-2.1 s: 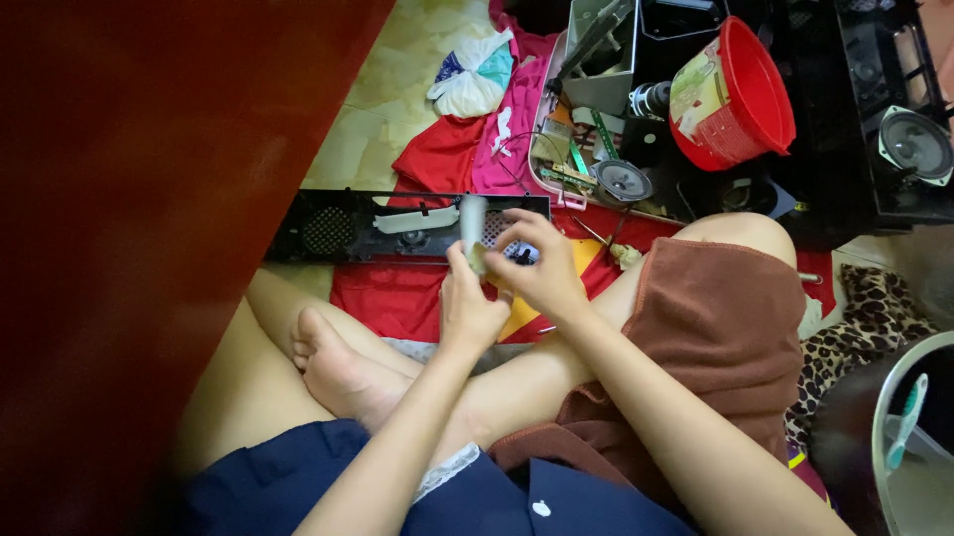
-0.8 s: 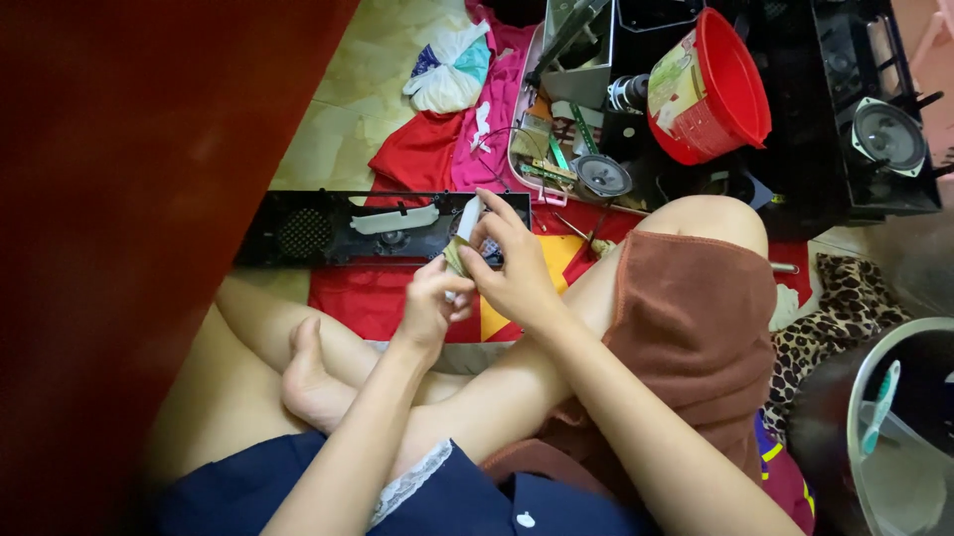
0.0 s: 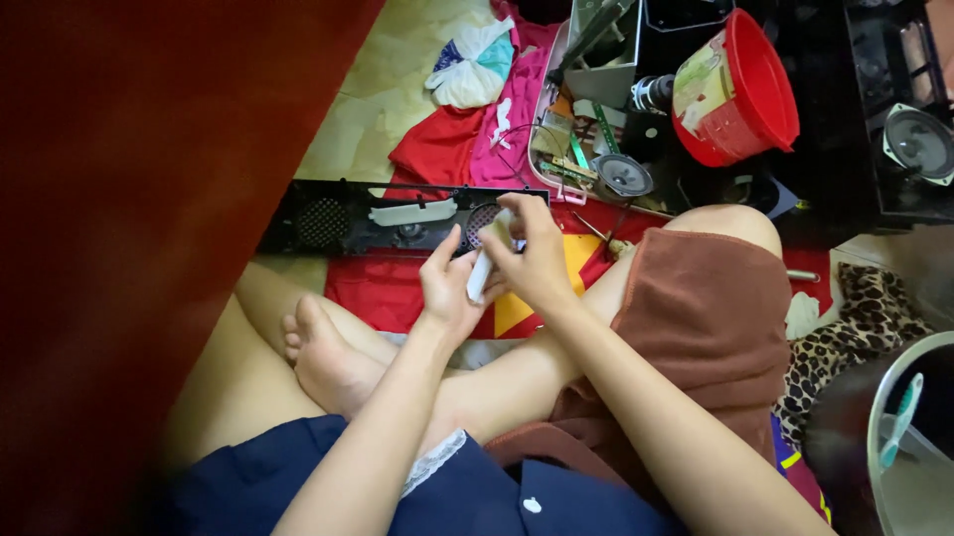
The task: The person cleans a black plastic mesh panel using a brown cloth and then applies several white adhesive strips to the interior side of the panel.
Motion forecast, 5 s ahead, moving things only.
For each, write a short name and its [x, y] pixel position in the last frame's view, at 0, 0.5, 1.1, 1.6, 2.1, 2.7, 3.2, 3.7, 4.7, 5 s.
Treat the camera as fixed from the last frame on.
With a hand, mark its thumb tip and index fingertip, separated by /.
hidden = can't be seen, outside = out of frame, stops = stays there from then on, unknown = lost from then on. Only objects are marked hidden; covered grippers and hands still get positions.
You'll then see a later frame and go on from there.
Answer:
white plastic strip: [486, 261] [478, 245] [489, 270] [488, 267] [466, 241] [494, 258] [490, 265] [516, 260] [485, 256] [479, 253]
small olive-brown sandpaper piece: [502, 228] [467, 267] [495, 234] [501, 237] [461, 272] [502, 233] [509, 233] [536, 220] [515, 235] [489, 241]
left hand: [453, 228]/[497, 247] [426, 213]/[493, 230] [437, 224]/[506, 250] [468, 234]/[500, 249] [432, 228]/[467, 241] [479, 250]/[485, 244] [490, 250]/[480, 236] [529, 276]/[506, 255] [480, 246]/[486, 245] [472, 246]/[479, 245]
right hand: [481, 239]/[498, 201] [450, 281]/[482, 201] [496, 222]/[492, 215] [500, 225]/[502, 219] [460, 266]/[459, 256] [503, 226]/[503, 215] [488, 235]/[508, 219] [541, 197]/[544, 203] [508, 230]/[518, 222] [492, 240]/[501, 230]

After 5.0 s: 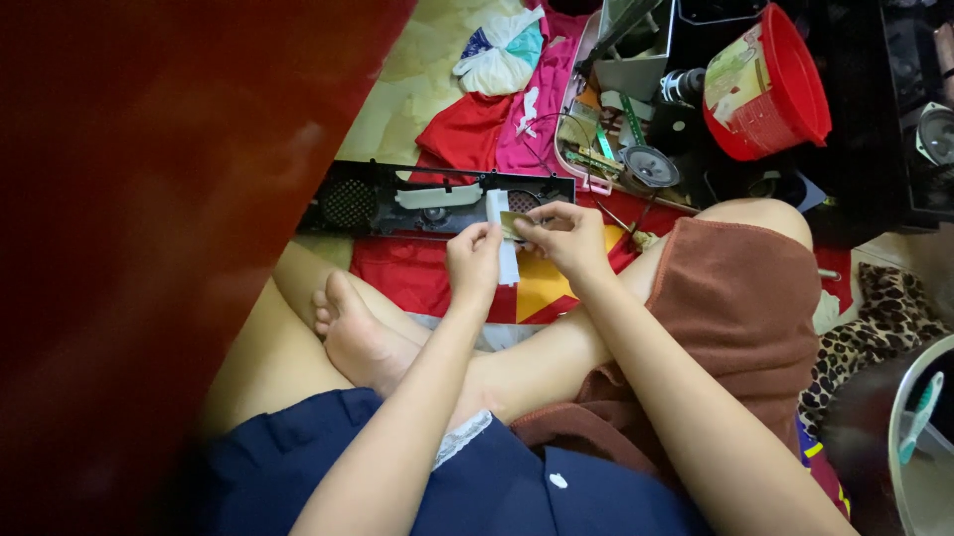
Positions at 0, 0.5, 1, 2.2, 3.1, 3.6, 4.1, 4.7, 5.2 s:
white plastic strip: [502, 237] [519, 244] [492, 232] [527, 245] [516, 237] [496, 227] [500, 229] [497, 229] [481, 225]
small olive-brown sandpaper piece: [513, 225] [531, 218] [507, 244] [542, 209] [526, 215] [509, 237] [513, 227] [512, 238] [501, 245]
left hand: [496, 230]/[503, 229] [521, 236]/[527, 236] [486, 225]/[490, 225] [535, 235]/[537, 241] [516, 225]/[523, 231] [492, 223]/[493, 223] [497, 221]/[495, 223] [493, 221]/[493, 225] [477, 218]/[477, 221]
right hand: [517, 224]/[525, 215] [536, 209]/[542, 205] [512, 234]/[516, 224] [555, 199]/[559, 193] [538, 203]/[540, 198] [512, 226]/[515, 214] [521, 217]/[522, 208] [513, 228]/[512, 216] [504, 241]/[504, 227]

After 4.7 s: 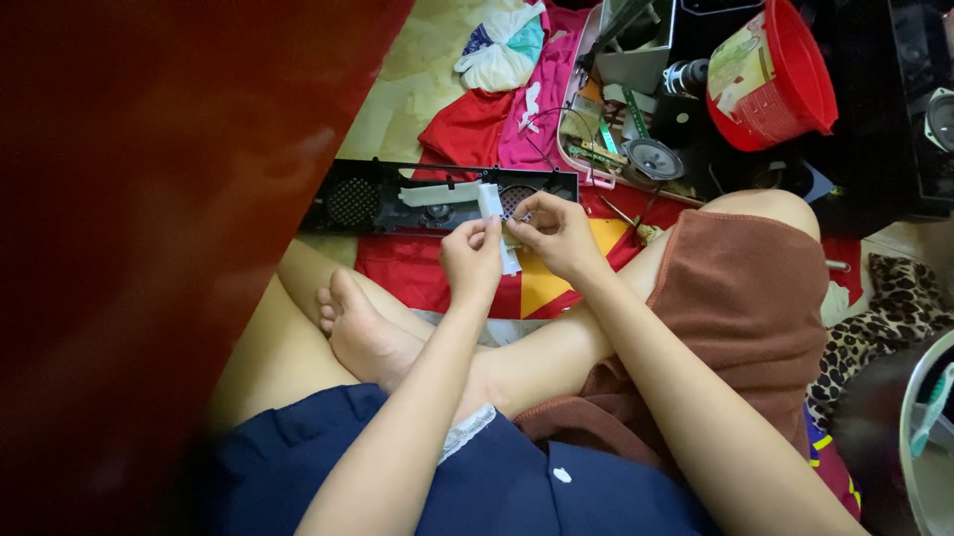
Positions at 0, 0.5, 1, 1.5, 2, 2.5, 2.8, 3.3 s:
white plastic strip: [498, 229] [483, 225] [508, 233] [496, 225] [487, 221] [512, 233] [528, 244] [522, 242]
small olive-brown sandpaper piece: [513, 238] [502, 245] [520, 222] [507, 239] [503, 245] [524, 221] [544, 213] [535, 215]
left hand: [494, 221]/[494, 225] [478, 218]/[479, 221] [505, 224]/[506, 227] [488, 219]/[493, 223] [478, 214]/[484, 217] [511, 226]/[512, 228] [530, 235]/[529, 238] [526, 234]/[526, 238]
right hand: [514, 228]/[513, 216] [505, 241]/[505, 227] [523, 221]/[531, 214] [512, 239]/[516, 228] [508, 243]/[511, 233] [526, 217]/[536, 209] [540, 209]/[551, 206] [531, 215]/[540, 211]

